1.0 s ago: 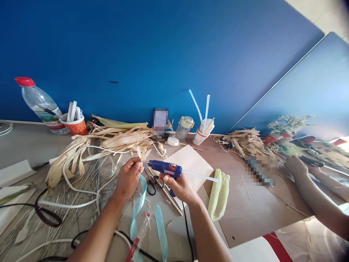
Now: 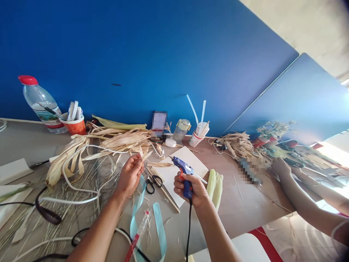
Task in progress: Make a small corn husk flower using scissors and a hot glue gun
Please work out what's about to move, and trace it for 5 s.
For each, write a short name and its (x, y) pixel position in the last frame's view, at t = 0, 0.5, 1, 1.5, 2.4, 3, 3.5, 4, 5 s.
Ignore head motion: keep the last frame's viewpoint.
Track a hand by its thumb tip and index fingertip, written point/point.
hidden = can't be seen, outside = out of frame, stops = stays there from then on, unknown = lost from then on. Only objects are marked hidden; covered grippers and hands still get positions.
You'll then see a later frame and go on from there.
blue hot glue gun: (184, 172) (185, 171) (181, 169) (182, 168) (181, 169) (185, 170) (190, 166) (190, 166) (179, 174)
right hand: (182, 176)/(183, 176) (181, 173)/(184, 174) (178, 173)/(181, 173) (180, 169)/(182, 173) (181, 163)/(179, 172) (188, 163)/(188, 177) (193, 161)/(190, 171) (194, 160)/(190, 173) (182, 169)/(189, 177)

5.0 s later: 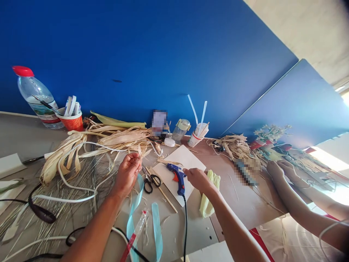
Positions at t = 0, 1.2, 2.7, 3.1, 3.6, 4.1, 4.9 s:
blue hot glue gun: (178, 174) (187, 171) stops
small corn husk flower: (142, 154) (146, 156) (140, 156) (141, 156) (146, 159) (152, 164) (149, 163)
left hand: (141, 158)/(138, 156) (144, 160)/(139, 159) (140, 159)/(139, 159) (144, 160)/(141, 162) (148, 164)/(147, 165) (153, 167)/(153, 166) (150, 167)/(149, 166)
right hand: (180, 169)/(187, 177) (146, 164)/(148, 159) (147, 167)/(146, 162) (171, 154)/(169, 159) (159, 159)/(158, 161) (159, 161)/(160, 166) (168, 158)/(170, 163)

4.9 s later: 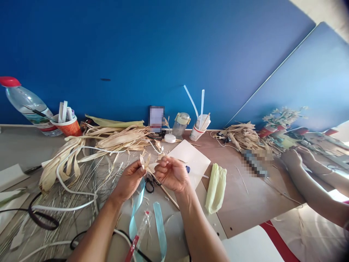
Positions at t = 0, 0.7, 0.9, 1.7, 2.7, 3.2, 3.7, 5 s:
small corn husk flower: (146, 164) (143, 165) (143, 165) (143, 165) (136, 156) (138, 157) (147, 159) (149, 156)
left hand: (147, 168)/(147, 167) (148, 168)/(146, 165) (148, 168)/(145, 166) (148, 169)/(145, 170) (140, 161)/(137, 163) (142, 161)/(138, 163) (150, 166)/(146, 168) (150, 165)/(150, 169)
right hand: (166, 157)/(169, 162) (148, 169)/(146, 169) (148, 168)/(145, 170) (147, 168)/(146, 171) (153, 165)/(151, 158) (151, 164)/(152, 158) (146, 166)/(148, 166) (150, 163)/(148, 160)

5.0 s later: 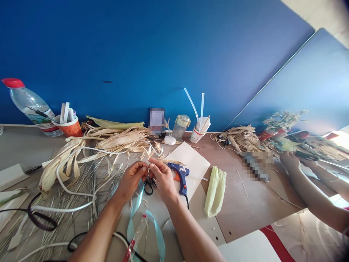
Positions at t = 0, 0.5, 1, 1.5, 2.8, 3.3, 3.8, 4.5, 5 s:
small corn husk flower: (148, 158) (162, 152) (129, 179) (136, 167) (168, 151) (167, 148) (151, 157) (159, 153) (155, 155)
light blue ribbon: (134, 209) (134, 209) (134, 209) (135, 209) (146, 192) (148, 194) (145, 197) stops
left hand: (149, 167)/(149, 170) (138, 162)/(140, 164) (115, 157)/(115, 155) (93, 156)/(104, 154) (121, 159)/(119, 156) (134, 160)/(133, 156) (148, 165)/(144, 158) (147, 167)/(145, 166) (148, 167)/(147, 168)
right hand: (149, 164)/(147, 161) (162, 157)/(161, 159) (139, 181)/(135, 182) (145, 171)/(141, 176) (167, 154)/(170, 156) (165, 156)/(165, 160) (148, 166)/(148, 171) (156, 160)/(157, 162) (153, 162)/(151, 166)

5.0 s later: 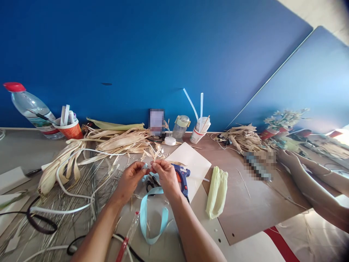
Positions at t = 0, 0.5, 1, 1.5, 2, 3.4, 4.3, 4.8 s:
blue hot glue gun: (182, 174) (182, 174) (182, 174) (182, 174) (182, 174) (188, 168) (166, 171) (162, 173)
small corn husk flower: (155, 156) (145, 161) (142, 161) (142, 162) (138, 160) stops
left hand: (148, 168)/(147, 169) (146, 165)/(145, 167) (146, 166)/(145, 169) (146, 166)/(144, 169) (142, 163)/(139, 169) stops
right hand: (153, 163)/(151, 167) (148, 165)/(146, 170) (147, 168)/(144, 172) (146, 168)/(144, 174) (157, 166)/(152, 162) (184, 174)/(187, 177) (159, 177)/(161, 183) (158, 179)/(159, 184)

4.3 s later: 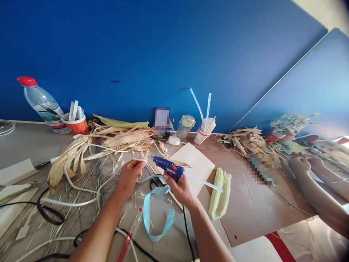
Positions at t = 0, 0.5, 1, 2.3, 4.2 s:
blue hot glue gun: (171, 170) (167, 172) (165, 173) (166, 173) (186, 173)
right hand: (164, 175)/(166, 181) (163, 177)/(164, 183) (161, 179)/(164, 185) (161, 178)/(164, 185) (189, 166)/(191, 177)

